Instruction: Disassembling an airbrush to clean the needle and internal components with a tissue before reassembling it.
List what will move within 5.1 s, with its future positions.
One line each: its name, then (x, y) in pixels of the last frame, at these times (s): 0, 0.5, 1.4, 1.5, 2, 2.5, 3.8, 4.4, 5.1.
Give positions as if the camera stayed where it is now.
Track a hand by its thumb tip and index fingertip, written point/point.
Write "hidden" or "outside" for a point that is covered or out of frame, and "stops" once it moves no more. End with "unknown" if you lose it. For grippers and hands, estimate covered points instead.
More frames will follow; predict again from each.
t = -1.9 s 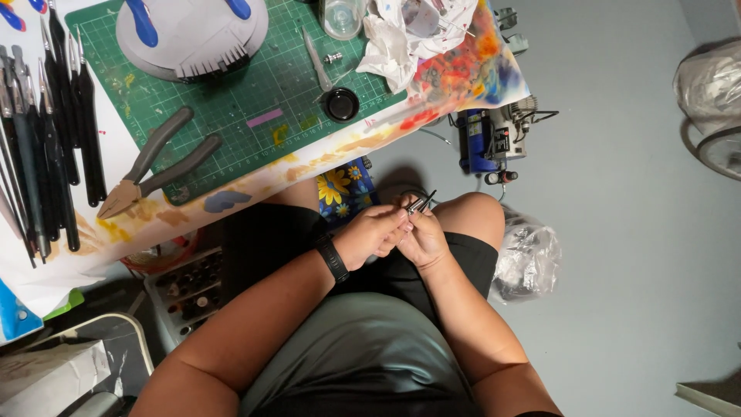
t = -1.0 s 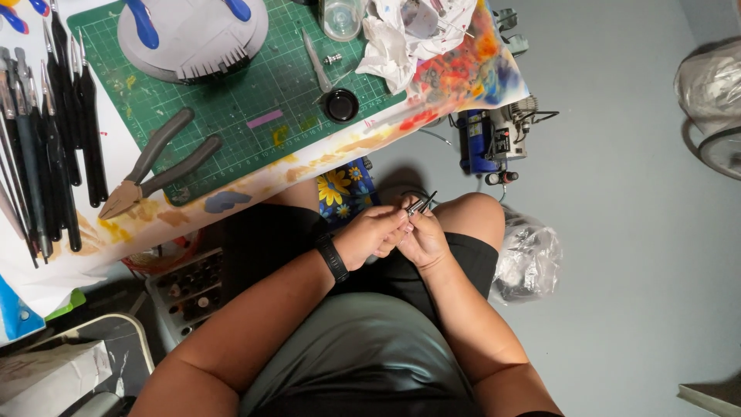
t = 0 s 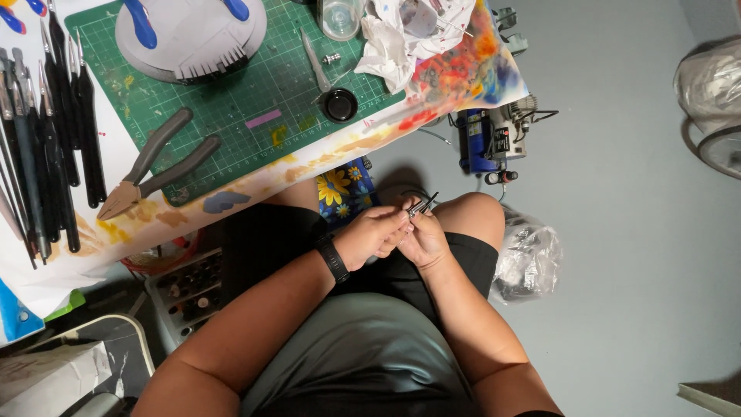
right hand: (409, 208)/(401, 202) (409, 209)/(402, 204) (412, 208)/(405, 206) (413, 206)/(404, 204) (410, 204)/(404, 205) (408, 205)/(401, 208) (410, 211)/(406, 217) stops

